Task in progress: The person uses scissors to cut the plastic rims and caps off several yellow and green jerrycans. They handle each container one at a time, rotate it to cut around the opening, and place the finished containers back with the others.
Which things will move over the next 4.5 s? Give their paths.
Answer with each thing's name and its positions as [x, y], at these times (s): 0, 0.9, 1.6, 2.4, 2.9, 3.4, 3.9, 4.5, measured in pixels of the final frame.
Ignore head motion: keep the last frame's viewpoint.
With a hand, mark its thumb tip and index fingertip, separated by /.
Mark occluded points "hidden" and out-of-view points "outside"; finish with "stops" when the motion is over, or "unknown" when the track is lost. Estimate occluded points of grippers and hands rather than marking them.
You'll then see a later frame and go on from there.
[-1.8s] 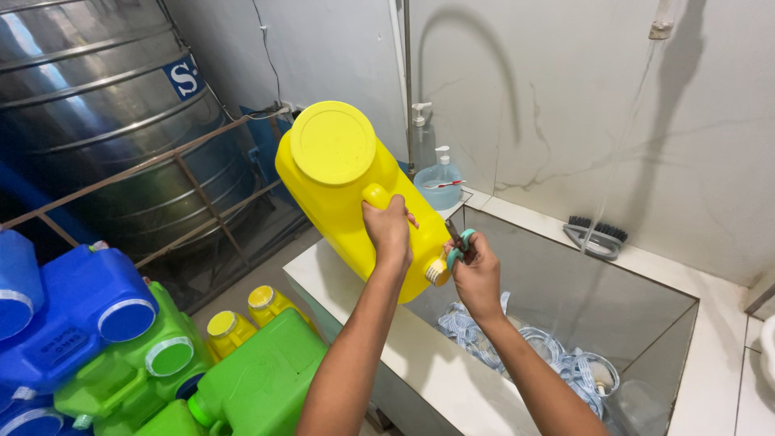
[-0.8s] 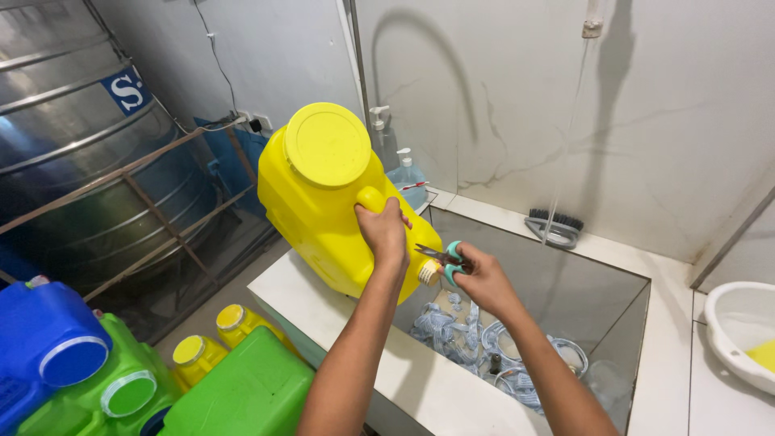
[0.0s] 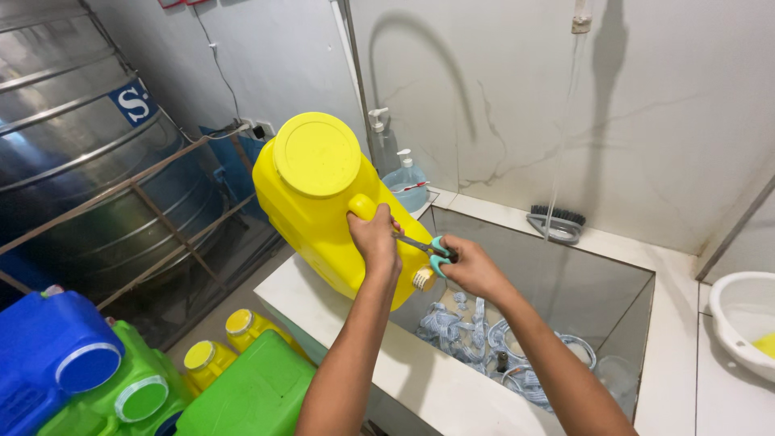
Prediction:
yellow jerrycan with pale yellow lid: [337, 216] [348, 228] [349, 234] [317, 298] [285, 299] [281, 295] [288, 292] [291, 290]
scissors with mint green handles: [431, 251] [485, 206] [530, 236] [536, 252] [471, 273] [468, 263] [456, 262] [453, 267]
small white spout seal: [421, 279] [457, 221] [515, 275] hidden hidden hidden hidden hidden
small white printed tap seal: hidden hidden hidden [418, 219] [412, 276] [413, 277] [417, 280] [422, 283]
left hand: [386, 206]/[375, 204] [417, 202]/[411, 202] [405, 223]/[393, 216] [207, 334]/[198, 324] [153, 270]/[151, 277] [165, 263]/[163, 269] [172, 255]/[170, 262] [176, 246]/[175, 253]
right hand: [437, 265]/[437, 260] [468, 219]/[477, 214] [531, 241]/[541, 236] [537, 268]/[546, 269] [483, 287]/[484, 265] [482, 273]/[481, 256] [473, 261]/[475, 253] [475, 260]/[474, 253]

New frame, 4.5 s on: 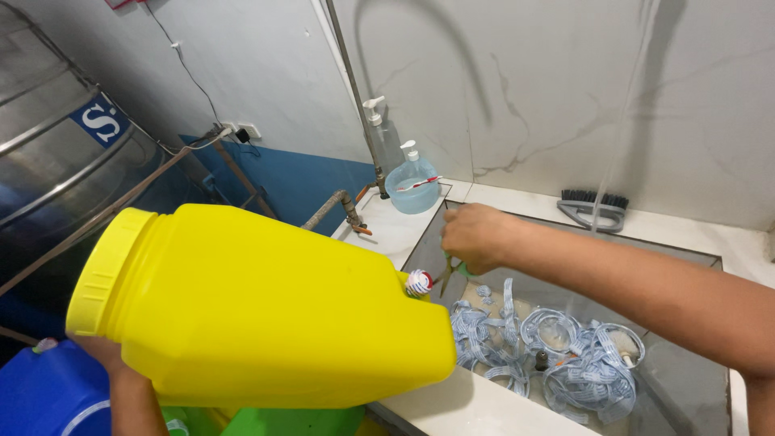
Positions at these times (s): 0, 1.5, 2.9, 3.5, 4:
yellow jerrycan with pale yellow lid: [272, 309] [282, 304] [302, 300] [229, 310] [156, 315]
scissors with mint green handles: [449, 270] [486, 288] [461, 267] [552, 268] [343, 283]
small white printed tap seal: [418, 283] [440, 303] [439, 292] hidden hidden
left hand: [128, 283]/[131, 290] [166, 264]/[167, 275] [165, 255]/[161, 268] [23, 324]/[21, 327] [75, 346]/[59, 355]
right hand: [474, 261]/[472, 252] [510, 296]/[510, 280] [453, 294]/[460, 279] [546, 278]/[562, 279] [349, 292]/[352, 292]

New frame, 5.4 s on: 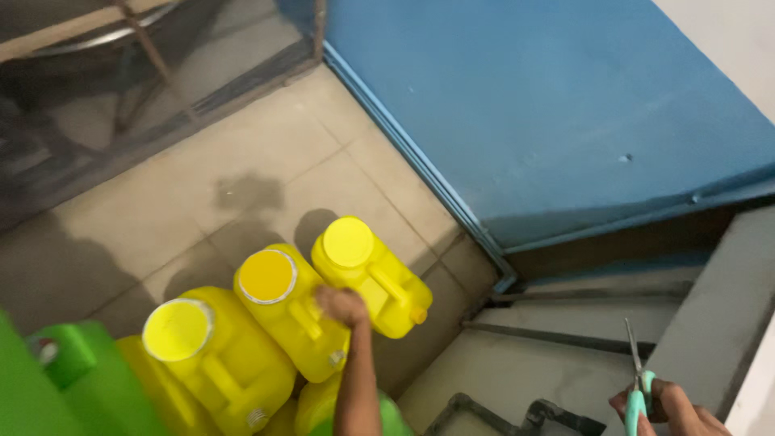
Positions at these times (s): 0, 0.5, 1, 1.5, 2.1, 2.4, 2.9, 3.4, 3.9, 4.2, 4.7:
yellow jerrycan with golden yellow lid: [294, 315] [285, 323] outside outside outside outside outside outside outside outside hidden
scissors with mint green handles: [638, 381] [591, 341] outside outside outside outside outside hidden outside outside outside
large white printed lid seal: [266, 276] [238, 263] outside outside outside outside outside hidden outside outside hidden
left hand: [349, 289]/[329, 292] [291, 304]/[288, 299] outside outside outside outside outside outside outside outside unknown
right hand: [631, 390]/[647, 391] [597, 381]/[613, 360] outside outside outside outside outside unknown

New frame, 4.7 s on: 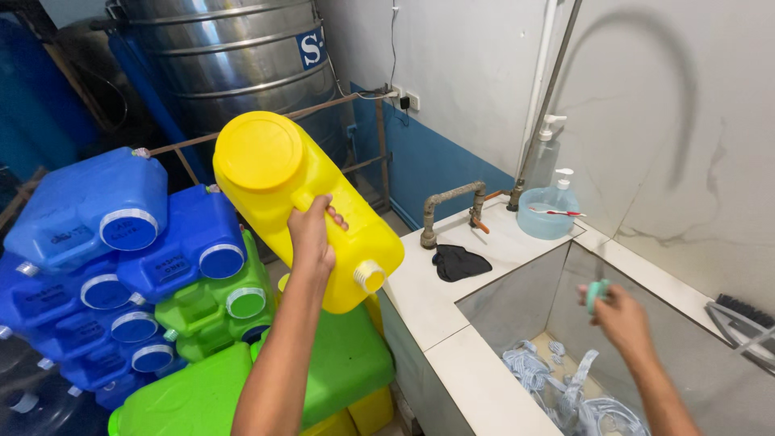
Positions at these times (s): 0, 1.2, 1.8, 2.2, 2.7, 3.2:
yellow jerrycan with golden yellow lid: [305, 212] [414, 280] hidden hidden hidden hidden
left hand: [328, 196]/[324, 195] [381, 254]/[385, 252] outside outside outside outside
right hand: [590, 296]/[592, 293] [401, 394]/[406, 380] outside outside unknown

